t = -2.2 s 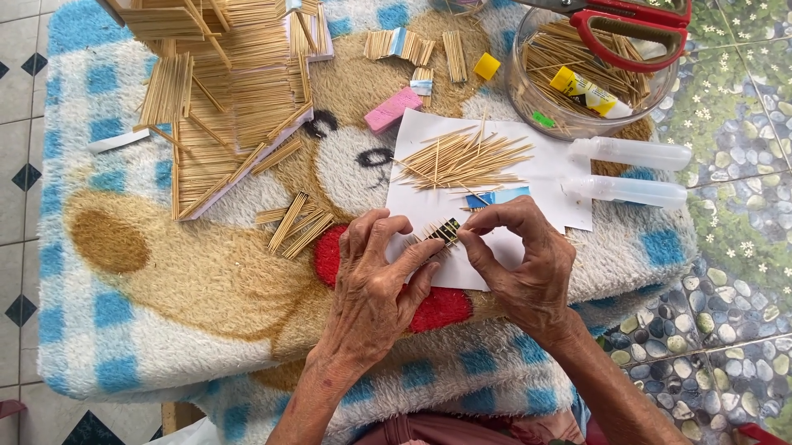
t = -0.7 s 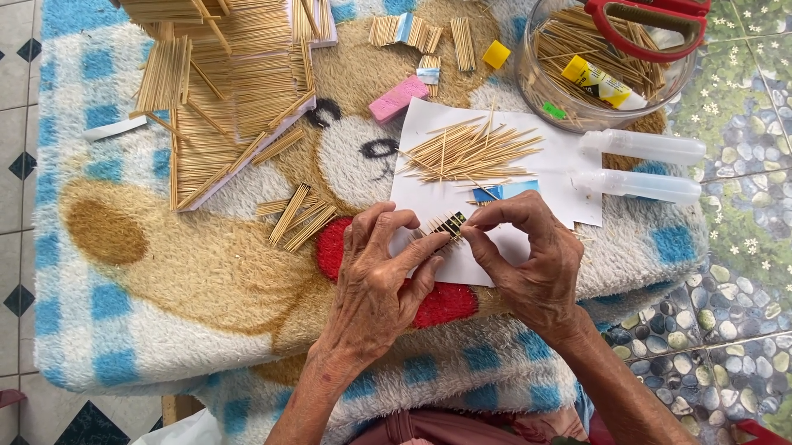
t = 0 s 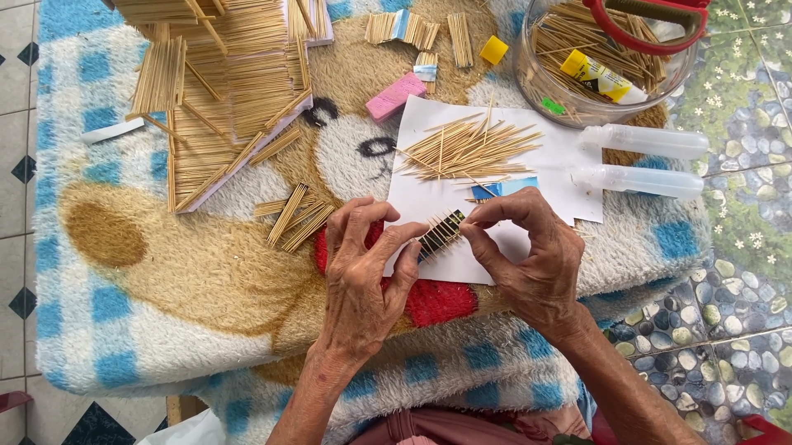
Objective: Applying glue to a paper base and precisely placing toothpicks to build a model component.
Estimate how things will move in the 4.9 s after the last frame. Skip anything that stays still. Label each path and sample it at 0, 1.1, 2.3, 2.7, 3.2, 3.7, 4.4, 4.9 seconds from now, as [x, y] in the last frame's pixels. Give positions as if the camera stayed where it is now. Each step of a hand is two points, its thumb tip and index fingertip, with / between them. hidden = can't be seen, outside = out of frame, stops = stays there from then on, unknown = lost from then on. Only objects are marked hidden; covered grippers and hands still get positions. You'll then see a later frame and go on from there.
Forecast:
single wooden toothpick: [453, 229] [440, 234] [432, 235] [433, 236] [435, 235] [441, 235] [439, 243] [439, 244]
left hand: [417, 242]/[424, 228] [408, 233]/[402, 227] [409, 231]/[405, 226] [409, 234]/[411, 231] [411, 237]/[412, 229] [407, 232]/[414, 227] [388, 251]/[419, 238] [390, 248]/[420, 239]
right hand: [467, 224]/[480, 219] [453, 234]/[464, 231] [449, 236]/[453, 236] [449, 237]/[454, 235] [449, 235]/[457, 232] [457, 231]/[468, 231] [453, 237]/[464, 231] [452, 237]/[463, 232]

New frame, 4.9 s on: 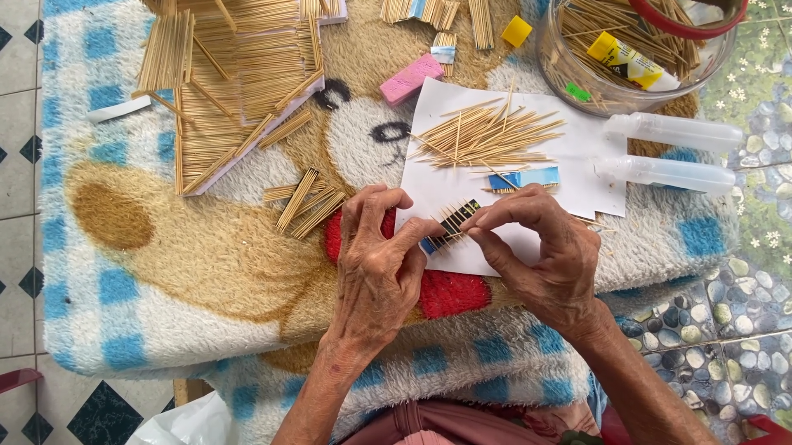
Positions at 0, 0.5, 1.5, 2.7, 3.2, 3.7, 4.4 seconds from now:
single wooden toothpick: [455, 235] [456, 235] [464, 229] [521, 220] hidden hidden hidden
left hand: [403, 238]/[435, 229] [404, 238]/[436, 229] [403, 241]/[434, 229] [392, 222]/[406, 204] [99, 145]/[136, 112] outside outside/[21, 84]
right hand: [470, 228]/[482, 222] [471, 227]/[481, 224] [485, 220]/[505, 211] [523, 192]/[550, 153] [532, 163]/[525, 154] [499, 142]/[495, 132] [393, 91]/[385, 82]

